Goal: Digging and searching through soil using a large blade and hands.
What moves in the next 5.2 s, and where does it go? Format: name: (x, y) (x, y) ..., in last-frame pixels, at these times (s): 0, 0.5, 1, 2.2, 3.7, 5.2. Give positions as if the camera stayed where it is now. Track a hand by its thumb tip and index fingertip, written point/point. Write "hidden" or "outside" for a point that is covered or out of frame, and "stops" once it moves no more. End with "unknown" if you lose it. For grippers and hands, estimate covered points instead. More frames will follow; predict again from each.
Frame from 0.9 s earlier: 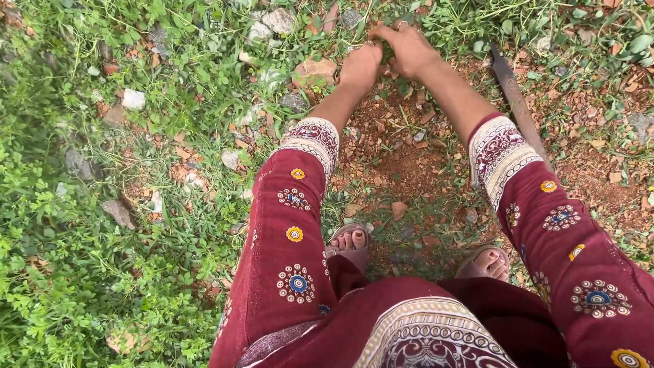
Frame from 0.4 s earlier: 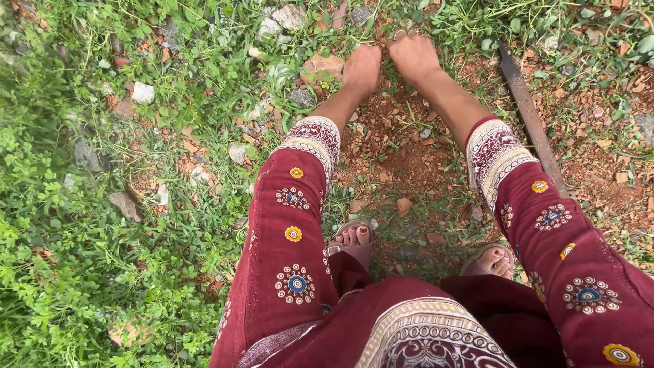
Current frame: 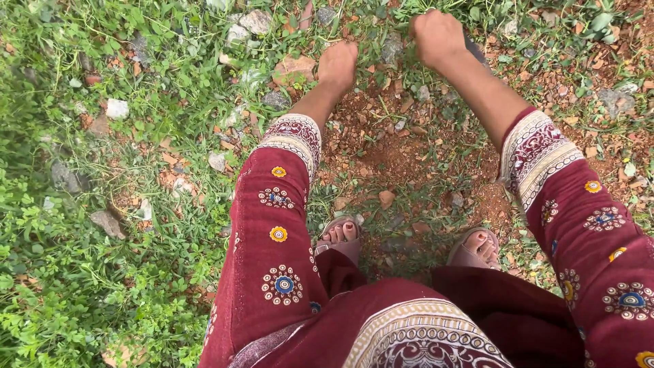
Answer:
large rusty metal blade: (476, 53) (476, 53) (476, 53) (476, 53) (476, 53) (571, 151)
bunch of pulled green weeds: (429, 16) outside outside outside hidden hidden
left hand: (342, 62)/(347, 55) (355, 49)/(359, 35) outside (355, 62)/(351, 61) unknown
right hand: (421, 37)/(416, 34) (460, 2)/outside outside (374, 70)/(364, 45) (518, 120)/(522, 102) (529, 111)/(530, 98)

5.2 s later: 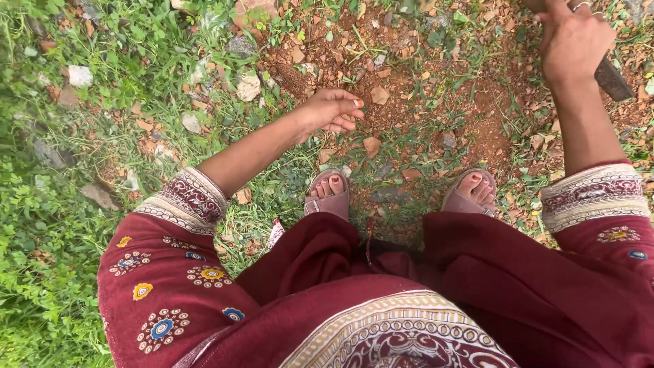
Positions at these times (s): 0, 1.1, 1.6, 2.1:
large rusty metal blade: (577, 36) (523, 35) (466, 45) (444, 67)
left hand: (359, 104)/(359, 107) (347, 113)/(350, 112) (356, 116)/(358, 115) (340, 118)/(342, 115)
right hand: (544, 22)/(546, 5) (512, 50)/(534, 18) (469, 70)/(477, 36) (453, 94)/(468, 58)

